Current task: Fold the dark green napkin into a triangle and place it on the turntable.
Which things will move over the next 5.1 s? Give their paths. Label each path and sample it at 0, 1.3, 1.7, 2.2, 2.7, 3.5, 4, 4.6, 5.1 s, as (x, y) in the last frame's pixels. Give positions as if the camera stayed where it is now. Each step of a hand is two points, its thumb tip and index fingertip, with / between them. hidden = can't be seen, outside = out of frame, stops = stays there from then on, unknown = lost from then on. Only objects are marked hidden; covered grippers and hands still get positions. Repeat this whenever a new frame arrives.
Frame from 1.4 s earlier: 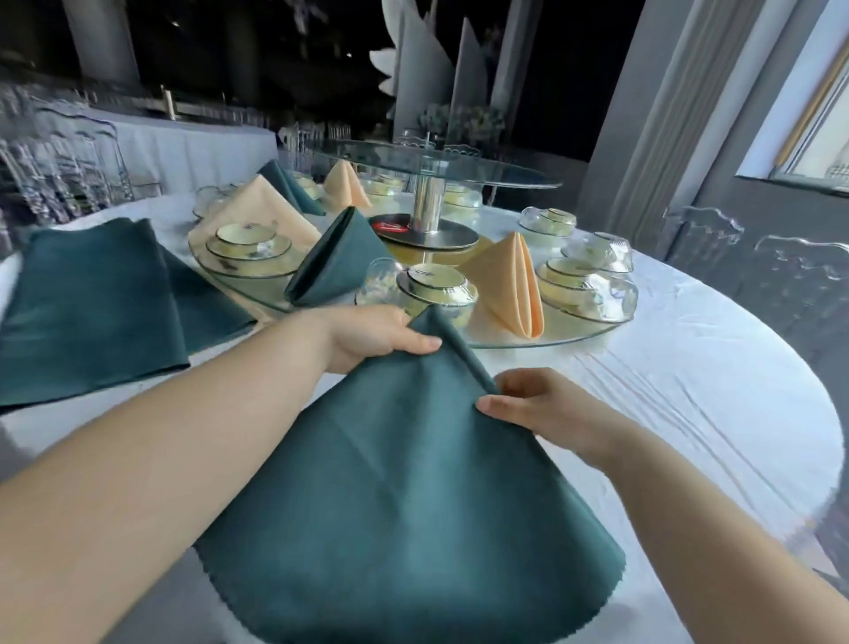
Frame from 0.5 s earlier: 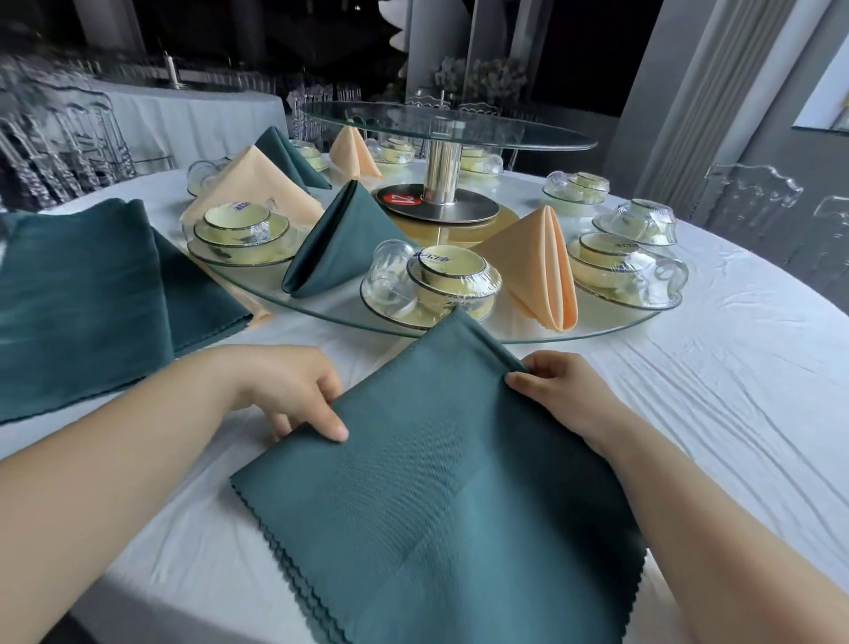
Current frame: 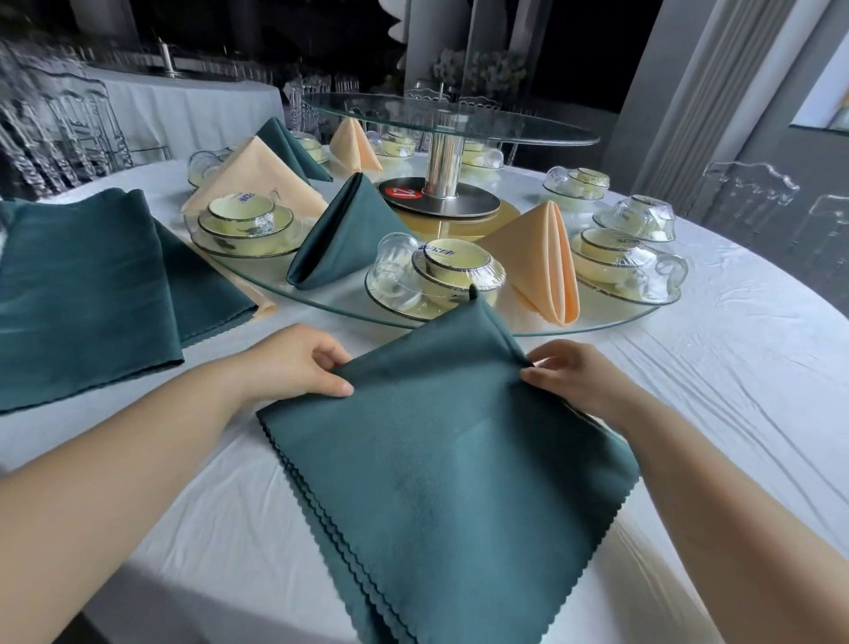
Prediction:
dark green napkin: (448, 465) (444, 522) (467, 526) (451, 536) (455, 545) (438, 533) (443, 529) (440, 381) (403, 466)
left hand: (353, 393)/(359, 377) (260, 396)/(306, 392) (483, 460)/(469, 393) (466, 516)/(454, 434) (469, 516)/(437, 415) (343, 434)/(317, 382) (330, 439)/(343, 414) (321, 309)/(300, 309) (254, 524)/(304, 464)
right hand: (515, 369)/(518, 364) (623, 471)/(611, 489) (554, 449)/(545, 406) (469, 467)/(465, 414) (603, 451)/(611, 389) (453, 488)/(425, 415) (522, 473)/(509, 420) (543, 330)/(555, 324) (504, 537)/(503, 506)

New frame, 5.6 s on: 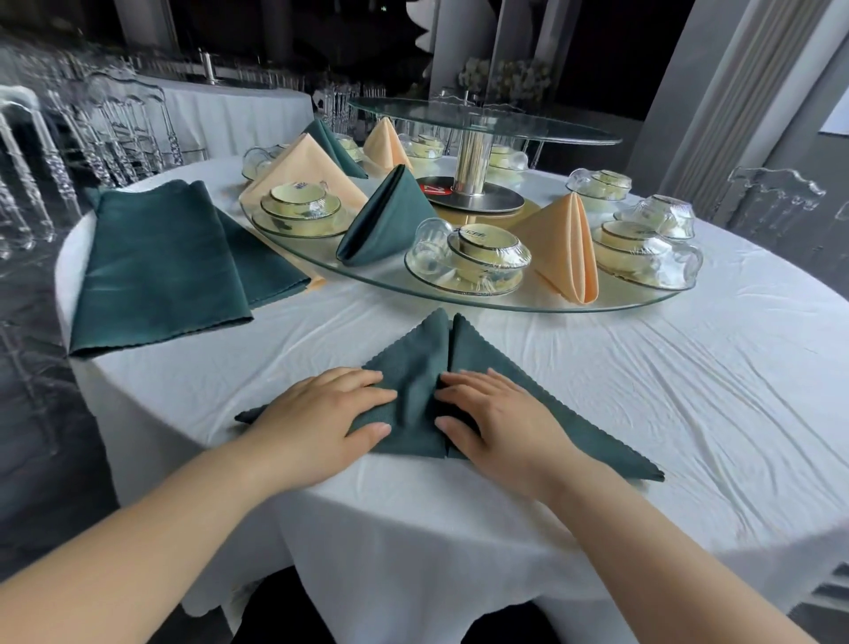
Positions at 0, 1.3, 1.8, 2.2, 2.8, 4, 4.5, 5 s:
dark green napkin: (440, 398) (525, 423) (511, 412) (512, 406) (509, 415) (517, 432) (503, 422) (516, 424)
left hand: (402, 408)/(411, 369) (619, 376)/(624, 379) (636, 469)/(642, 469) (608, 473)/(640, 460) (547, 437)/(580, 384) (542, 404)/(545, 362) (502, 367)/(508, 337) (502, 367)/(508, 331)
right hand: (436, 417)/(418, 377) (624, 432)/(624, 423) (672, 455)/(654, 444) (619, 387)/(608, 394) (597, 427)/(578, 431) (596, 434)/(578, 428) (521, 376)/(520, 340) (657, 481)/(604, 401)

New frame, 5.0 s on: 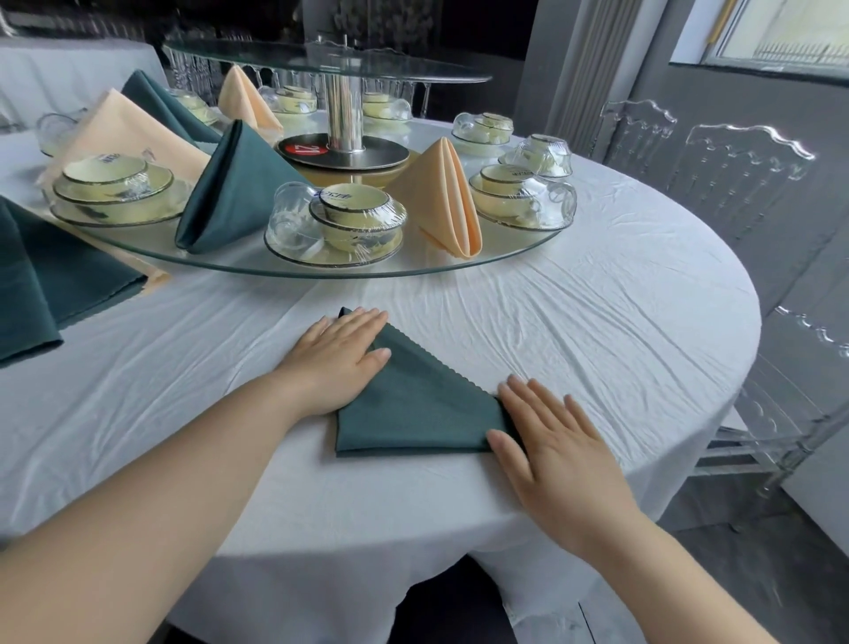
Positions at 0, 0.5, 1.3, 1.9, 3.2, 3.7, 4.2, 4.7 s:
dark green napkin: (405, 401) (392, 389) (396, 359) (384, 366) (374, 328) (372, 341) (510, 302) (525, 195)
left hand: (387, 340)/(391, 299) (370, 420)/(379, 404) (405, 291)/(410, 283) (348, 301)/(349, 261) (329, 293)/(326, 247) (289, 285)/(295, 260) (359, 299)/(361, 253) (337, 299)/(351, 253)
right hand: (527, 445)/(490, 358) (400, 452)/(392, 430) (424, 307)/(417, 269) (444, 292)/(426, 277) (426, 278)/(416, 242) (379, 229)/(428, 238) (503, 220)/(499, 195) (545, 114)/(547, 94)

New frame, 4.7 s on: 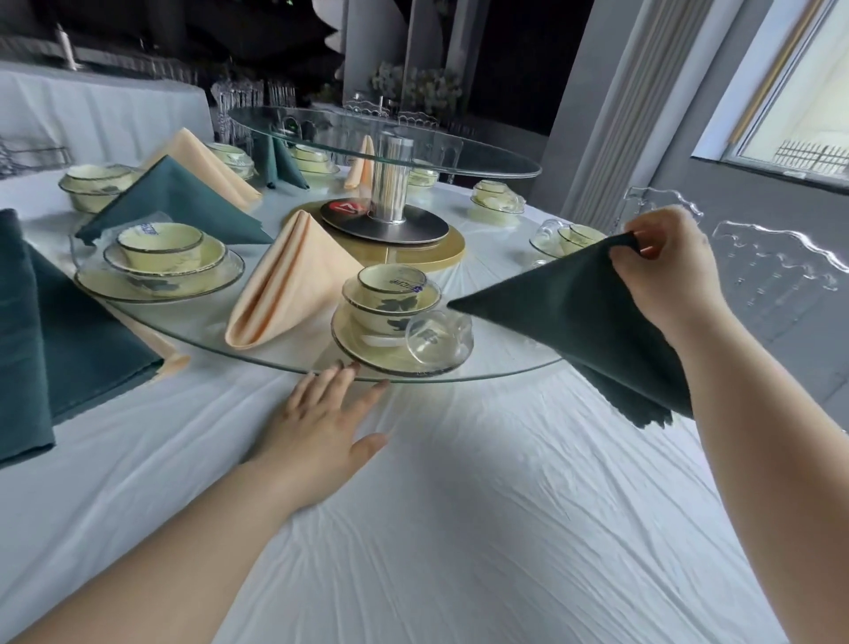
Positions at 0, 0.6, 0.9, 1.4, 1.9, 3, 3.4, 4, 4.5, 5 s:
dark green napkin: (590, 319) (494, 301) (495, 297) (484, 282) (505, 287) stops
dark green napkin: (20, 339) (20, 339) (20, 339) (20, 339) (20, 339) outside outside (182, 555) hidden outside
left hand: (381, 435)/(391, 358) (372, 438)/(386, 353) (376, 437)/(389, 352) (376, 434)/(382, 347) (379, 438)/(387, 354) outside (123, 372)/(131, 384) (240, 344)/(265, 401) unknown
right hand: (621, 242)/(622, 220) (498, 268)/(525, 247) (503, 332)/(528, 328) (496, 314)/(524, 313) (493, 368)/(531, 323) (460, 466)/(468, 436) (391, 486)/(407, 437) (474, 451)/(452, 446) unknown

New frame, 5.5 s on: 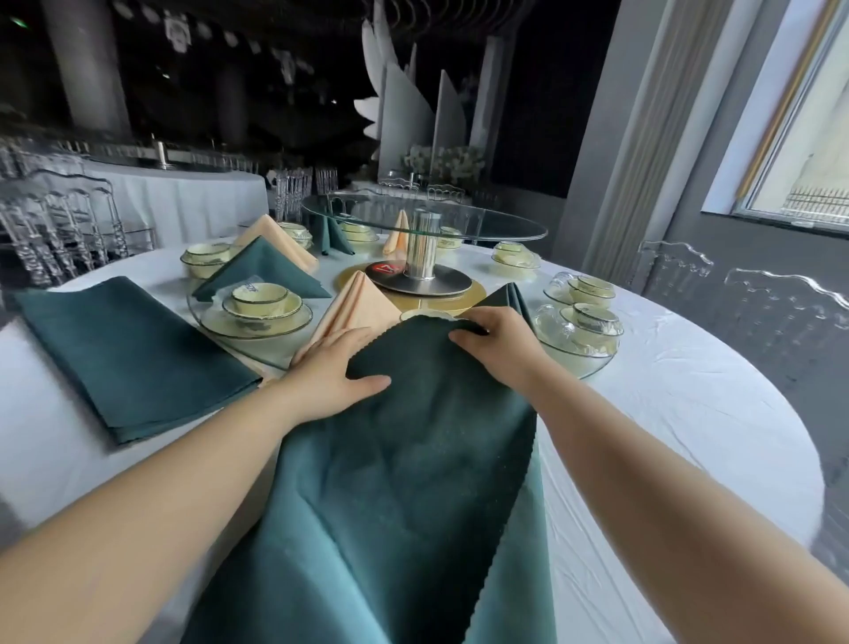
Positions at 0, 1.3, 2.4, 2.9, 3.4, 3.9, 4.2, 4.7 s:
dark green napkin: (405, 491) (454, 407) (512, 423) (485, 437) (493, 483) (470, 492) (471, 505) (468, 515)
left hand: (391, 374)/(373, 322) (345, 5)/(305, 129) (396, 229)/(377, 265) (422, 286)/(408, 286) (477, 499)/(519, 487) (263, 487)/(279, 485) (309, 480)/(336, 466) (316, 485)/(340, 455)
right hand: (449, 326)/(440, 321) (649, 373)/(640, 371) (593, 365)/(628, 386) (569, 393)/(578, 409) (567, 412)/(570, 419) (570, 406)/(573, 412) (566, 411)/(570, 415) (570, 414)/(576, 419)

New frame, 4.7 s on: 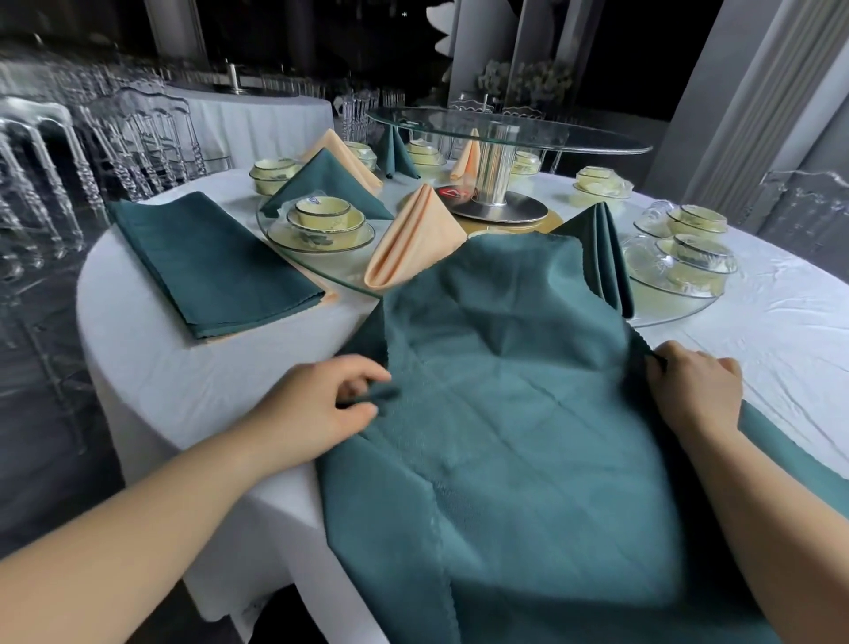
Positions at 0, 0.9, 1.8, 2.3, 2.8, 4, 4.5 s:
dark green napkin: (531, 445) (517, 445) (489, 489) (486, 486) (476, 588) (490, 416) (485, 460)
left hand: (374, 395)/(398, 368) (312, 432)/(316, 444) (350, 594)/(429, 456) (363, 619)/(429, 461) outside (424, 489)/(416, 527) (393, 448)/(388, 381)
right hand: (657, 357)/(663, 363) (654, 360)/(662, 363) (655, 447)/(640, 431) outside outside (620, 457)/(642, 416) (596, 472)/(622, 452)

